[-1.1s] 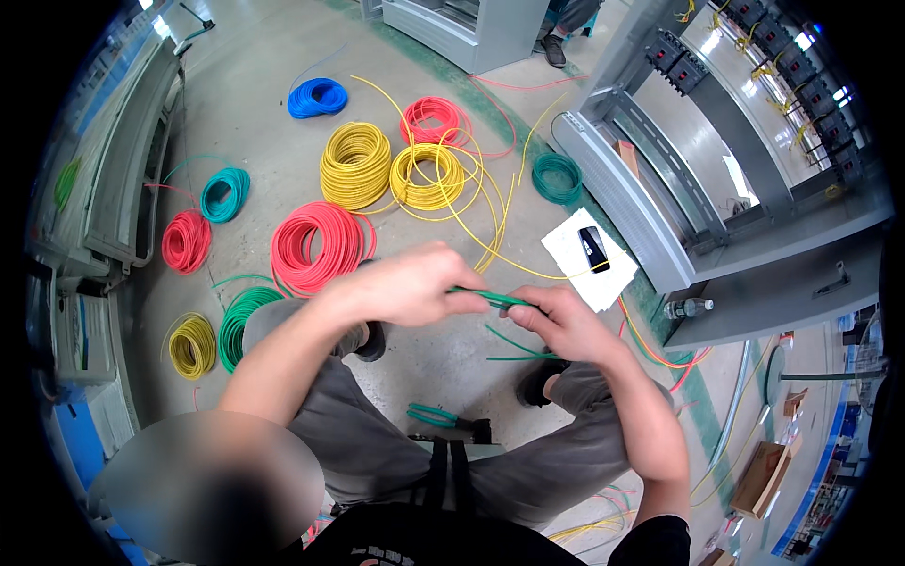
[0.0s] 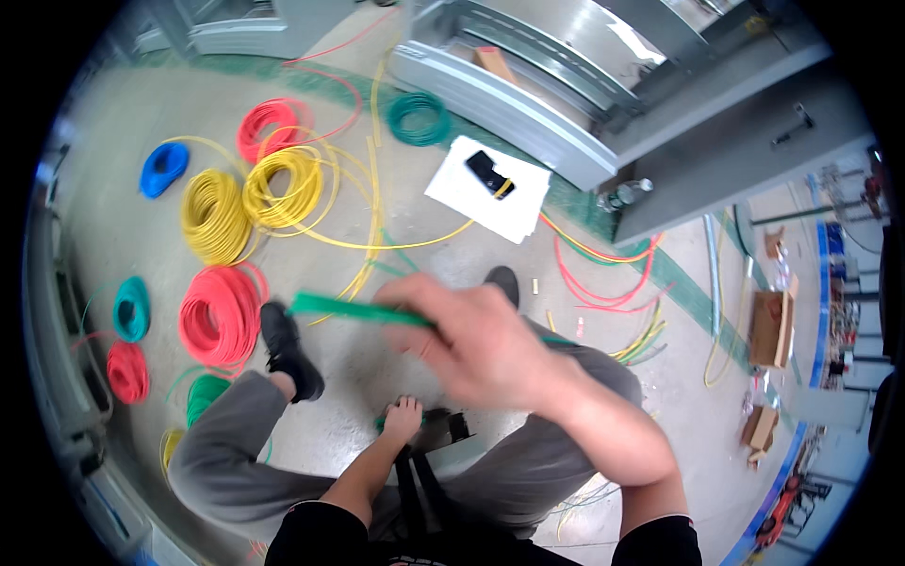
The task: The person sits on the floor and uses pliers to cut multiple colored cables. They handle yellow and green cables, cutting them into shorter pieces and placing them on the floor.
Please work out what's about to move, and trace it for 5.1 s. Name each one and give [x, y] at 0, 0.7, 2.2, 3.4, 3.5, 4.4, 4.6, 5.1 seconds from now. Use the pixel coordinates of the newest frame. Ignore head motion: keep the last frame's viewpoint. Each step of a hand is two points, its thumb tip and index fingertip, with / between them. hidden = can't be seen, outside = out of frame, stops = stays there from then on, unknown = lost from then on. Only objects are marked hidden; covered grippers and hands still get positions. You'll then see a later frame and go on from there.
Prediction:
green-handled cable cutters: [417, 422] [312, 293] [305, 266] [308, 293] [309, 293] [297, 302] [314, 317] [325, 310]
bunch of green cable pieces: [417, 320] [420, 230] [412, 238] [404, 298] [402, 299] [407, 308] [405, 337] [417, 276]
left hand: [419, 417]/[416, 406] [323, 320]/[327, 294] [313, 296]/[315, 264] [313, 325]/[327, 270] [314, 325]/[328, 271] [310, 324]/[298, 271] [312, 329]/[313, 288] [330, 338]/[340, 304]
right hand: [408, 328]/[391, 297] [374, 208]/[351, 182] [391, 237]/[368, 204] [362, 278]/[344, 272] [362, 279]/[343, 272] [381, 284]/[397, 317] [389, 308]/[427, 342] [367, 250]/[375, 263]

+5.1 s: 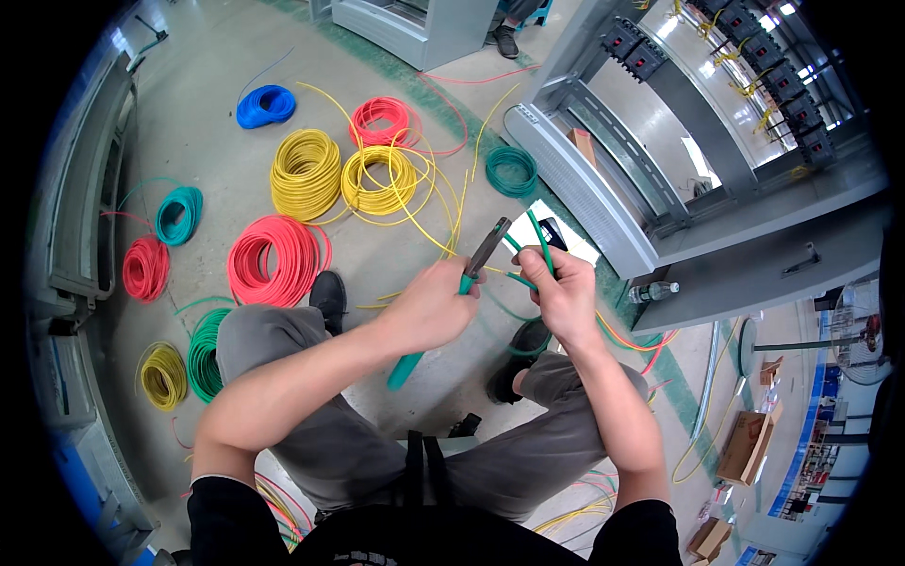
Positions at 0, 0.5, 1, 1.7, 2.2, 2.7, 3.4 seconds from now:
green-handled cable cutters: [465, 282] [469, 277] [483, 273] [403, 222] [475, 290] [478, 290] [495, 281]
bunch of green cable pieces: [546, 283] [547, 284] [558, 309] [553, 305] [539, 328] [532, 332] [553, 334]
left hand: [461, 303]/[473, 283] [468, 313]/[496, 288] [465, 285]/[497, 256] [412, 239]/[426, 208] [456, 312]/[500, 264] [451, 312]/[490, 277] [474, 287]/[514, 261]
right hand: [523, 253]/[516, 265] [535, 251]/[522, 267] [556, 285]/[558, 321] [542, 273]/[525, 296] [536, 299]/[497, 308] [531, 302]/[487, 304] [556, 302]/[555, 335]

